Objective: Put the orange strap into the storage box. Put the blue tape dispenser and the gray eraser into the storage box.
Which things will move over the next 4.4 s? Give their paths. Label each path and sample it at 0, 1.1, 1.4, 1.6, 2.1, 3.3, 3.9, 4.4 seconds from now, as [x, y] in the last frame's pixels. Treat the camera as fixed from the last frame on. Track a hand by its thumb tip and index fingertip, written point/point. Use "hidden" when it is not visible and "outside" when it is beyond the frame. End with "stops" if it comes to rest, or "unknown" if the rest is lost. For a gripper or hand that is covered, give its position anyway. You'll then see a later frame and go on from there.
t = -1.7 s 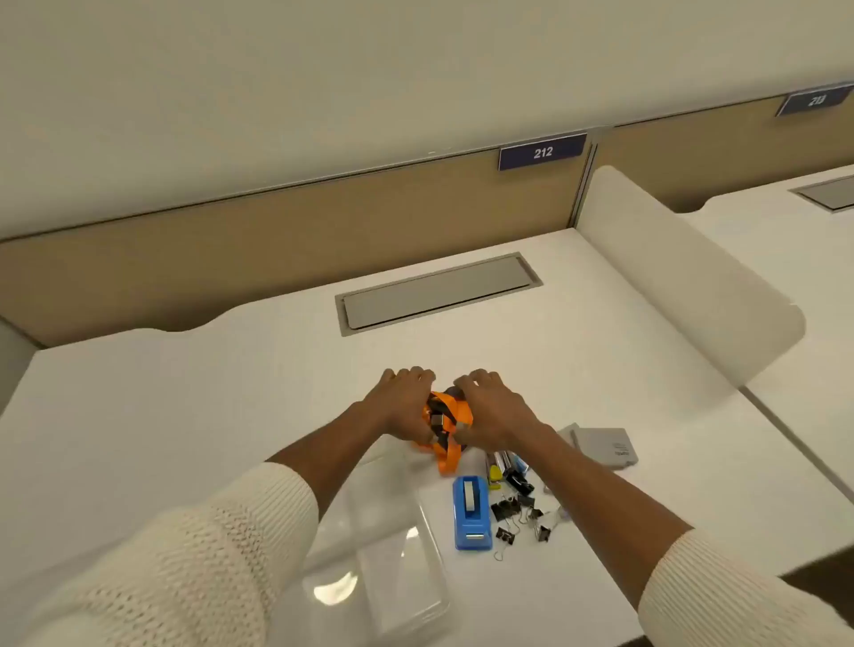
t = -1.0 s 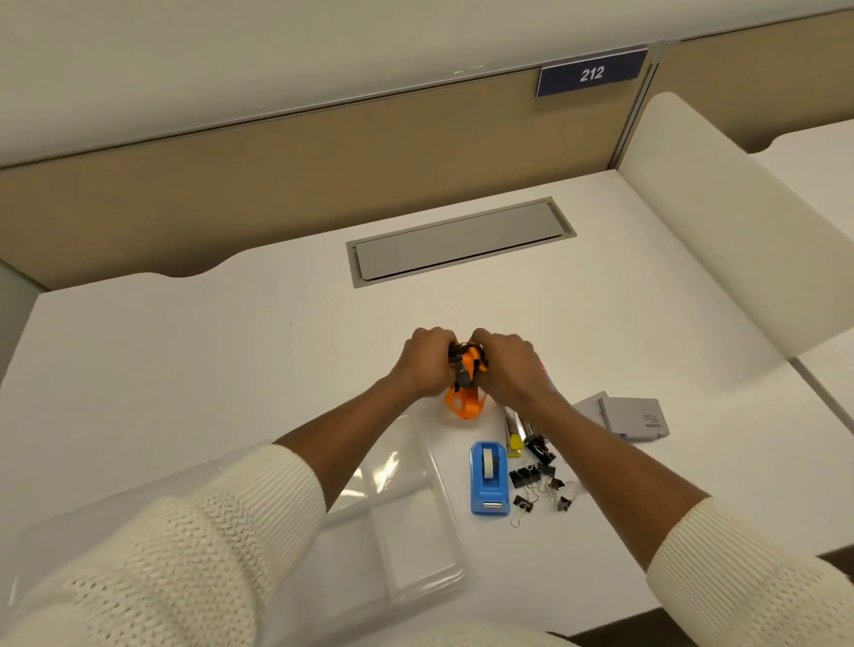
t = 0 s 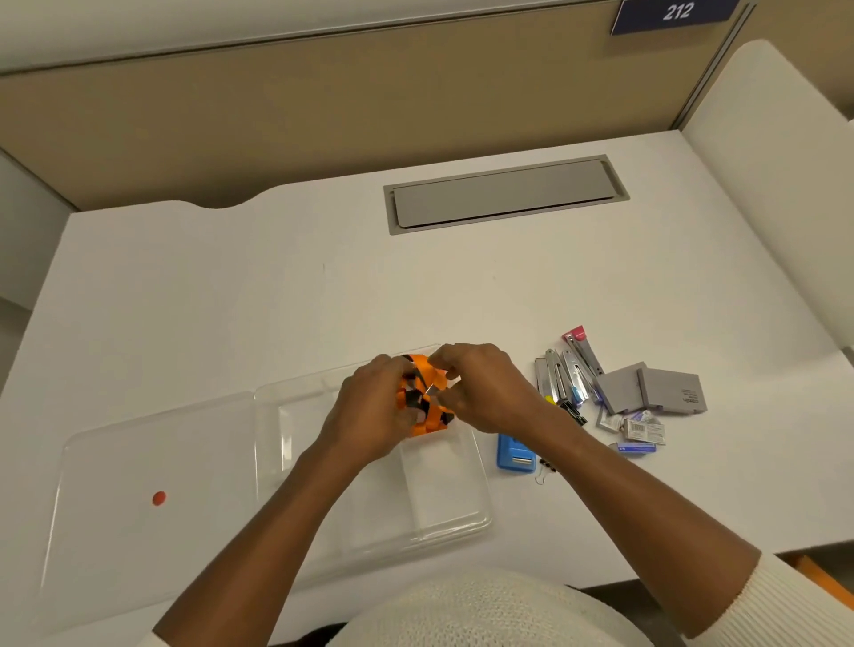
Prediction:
orange and black strap: [424, 395] [424, 397] [421, 379] [422, 378] [423, 396] stops
blue tape dispenser: [516, 450] [516, 450] [516, 450] [516, 450] [529, 438] [533, 438] [364, 399] [376, 410]
flat gray erasers: [655, 390] [655, 390] [655, 390] [655, 390] [628, 387] [663, 355] [465, 474] [435, 479]
left hand: [422, 409]/[419, 372] [414, 415]/[419, 380] [408, 416]/[416, 399] [415, 412]/[417, 396] [523, 442]/[523, 392] [517, 469]/[528, 401] [371, 436]/[345, 372] [383, 447]/[371, 381]
right hand: [435, 388]/[432, 366] [443, 400]/[442, 373] [423, 405]/[423, 389] [430, 416]/[422, 383] [666, 398]/[625, 353] [652, 353]/[660, 345] [443, 458]/[468, 462] [415, 466]/[450, 441]

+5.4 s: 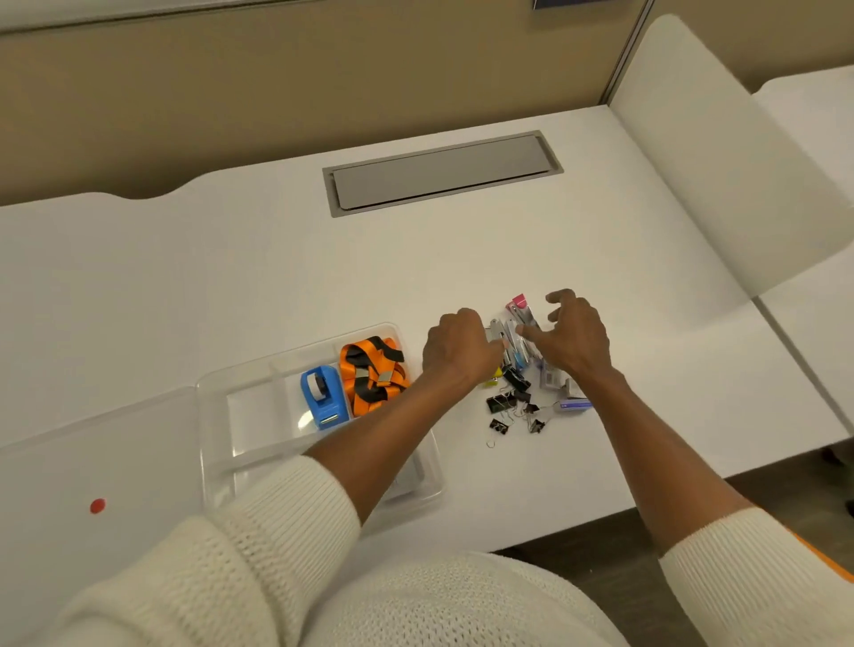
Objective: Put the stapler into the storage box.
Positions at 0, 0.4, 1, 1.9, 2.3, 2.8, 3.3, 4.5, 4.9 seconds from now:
silver staplers with yellow and blue ends: [496, 341] [496, 334] [486, 325] [470, 311] [276, 368] [266, 394] [265, 418] stops
silver staplers with pink and purple ends: [522, 324] [522, 322] [529, 321] [519, 305] [350, 366] [271, 406] [247, 397] hidden [244, 415]
left hand: [505, 340]/[475, 346] [528, 337]/[488, 343] [507, 344]/[487, 333] [463, 329]/[451, 325] [288, 381]/[270, 392] [241, 413]/[229, 413] [197, 431]/[184, 449] [288, 402]/[262, 391] [500, 376]/[482, 378]
right hand: [515, 328]/[548, 303] [511, 332]/[534, 303] [513, 326]/[536, 310] [503, 298]/[520, 288] [336, 366]/[349, 341] [248, 409]/[265, 382] [220, 393]/[251, 367] [397, 412]/[397, 402] [570, 423]/[591, 379]

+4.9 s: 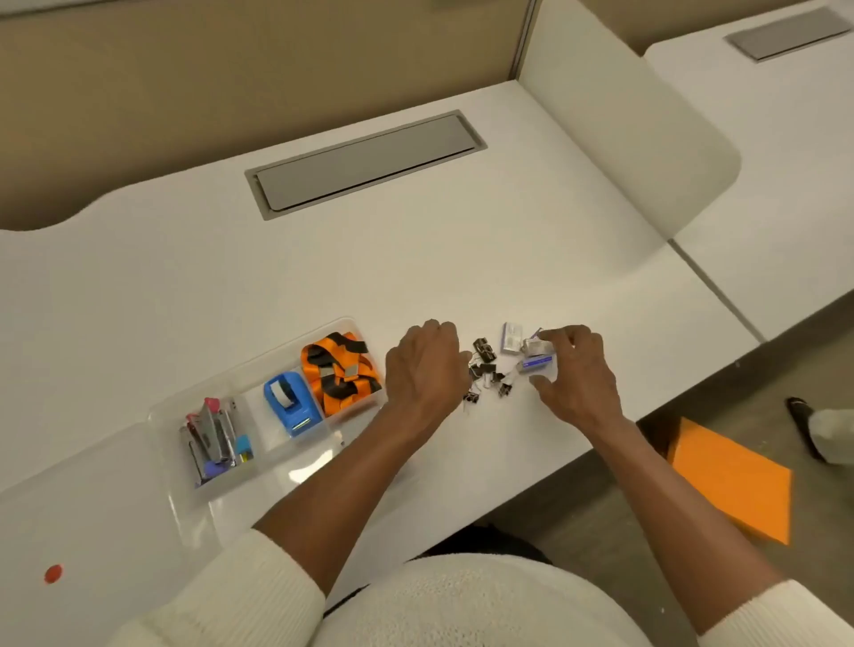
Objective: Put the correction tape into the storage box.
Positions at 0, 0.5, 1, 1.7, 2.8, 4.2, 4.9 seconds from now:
small white box: [512, 337] [535, 344] [546, 343] [542, 332] [321, 473] [300, 475] [300, 475]
small purple and white correction tape packs: [536, 355] [547, 366] [589, 376] [574, 351] [356, 430] [325, 484] [325, 484]
left hand: [463, 346]/[446, 352] [533, 328]/[512, 315] [549, 347]/[520, 317] [557, 344]/[524, 325] [330, 479]/[282, 457] [198, 543]/[160, 542] [472, 415]/[457, 372]
right hand: [533, 380]/[545, 336] [536, 381]/[553, 348] [569, 382]/[599, 362] [560, 344]/[584, 342] [326, 450]/[362, 416] [327, 476]/[319, 457] [494, 398]/[491, 332]

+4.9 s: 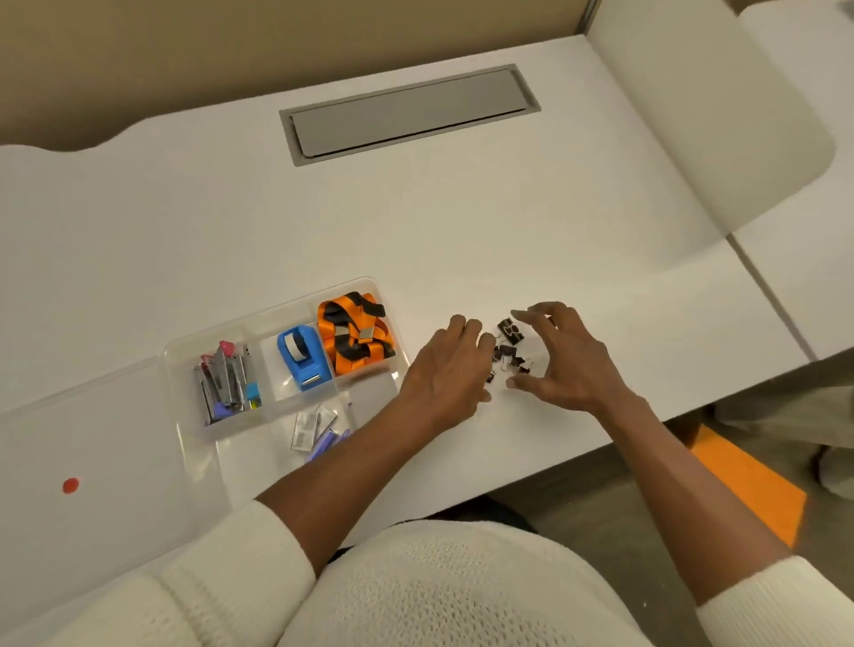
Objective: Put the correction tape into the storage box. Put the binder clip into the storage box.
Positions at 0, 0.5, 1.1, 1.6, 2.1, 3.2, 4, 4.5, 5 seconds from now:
black binder clips: [499, 358] [502, 349] [489, 353] [435, 363] [439, 376] [329, 418] [249, 450] [271, 473] [271, 473]
black binder clips: [514, 345] [518, 342] [516, 346] [519, 357] [514, 374] [481, 352] [252, 439] [216, 456] [225, 442]
left hand: [485, 395]/[475, 349] [487, 374]/[488, 344] [470, 372]/[479, 347] [428, 384]/[423, 353] [427, 399]/[421, 369] [328, 440]/[299, 418] [238, 480]/[205, 468] [102, 509]/[76, 519] outside
right hand: [510, 381]/[516, 312] [501, 365]/[502, 329] [514, 362]/[513, 339] [516, 359]/[513, 341] [516, 387]/[505, 371] [466, 369]/[465, 345] [224, 464]/[225, 431] [189, 480]/[193, 444] [96, 519]/[95, 484]

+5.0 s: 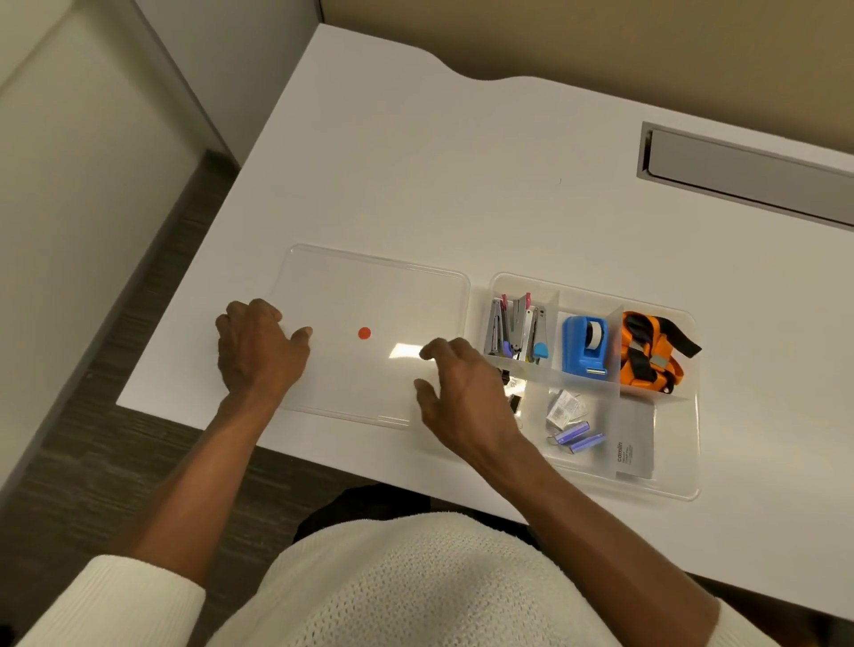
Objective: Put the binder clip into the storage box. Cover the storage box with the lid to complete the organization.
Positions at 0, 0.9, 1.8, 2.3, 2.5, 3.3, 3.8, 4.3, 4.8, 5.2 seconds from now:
clear plastic lid with red dot: [364, 334] [344, 302] [624, 351] [586, 371] [585, 369] [583, 379] stops
left hand: [312, 331]/[279, 323] [289, 275]/[234, 281] [582, 339]/[529, 298] [535, 374]/[483, 342] [521, 368]/[483, 346] [492, 373]/[481, 335] [544, 373]/[502, 314] [542, 381]/[513, 322] [566, 326]/[522, 260] [563, 313]/[520, 263]
right hand: [422, 381]/[426, 353] [379, 321]/[428, 281] [691, 374]/[728, 353] [636, 420]/[672, 380] [625, 416]/[663, 375] [627, 426]/[672, 376] [620, 406]/[663, 367] [615, 406]/[667, 361] stops

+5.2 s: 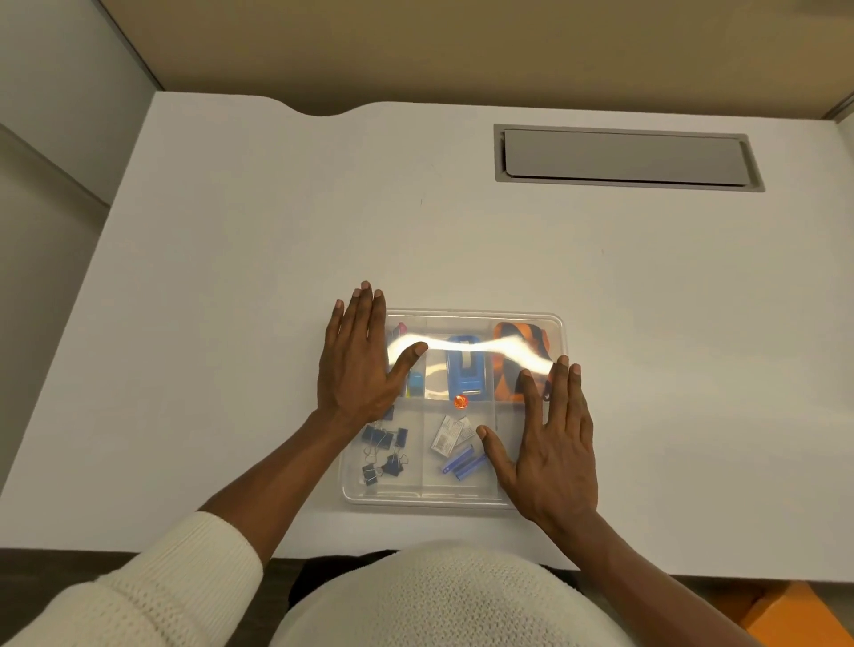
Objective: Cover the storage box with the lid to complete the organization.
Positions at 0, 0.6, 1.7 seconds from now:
left hand: [418, 345]/[378, 299] [411, 423]/[365, 366] [417, 424]/[375, 365]
right hand: [486, 426]/[532, 368] [485, 425]/[532, 367] [485, 380]/[538, 302]

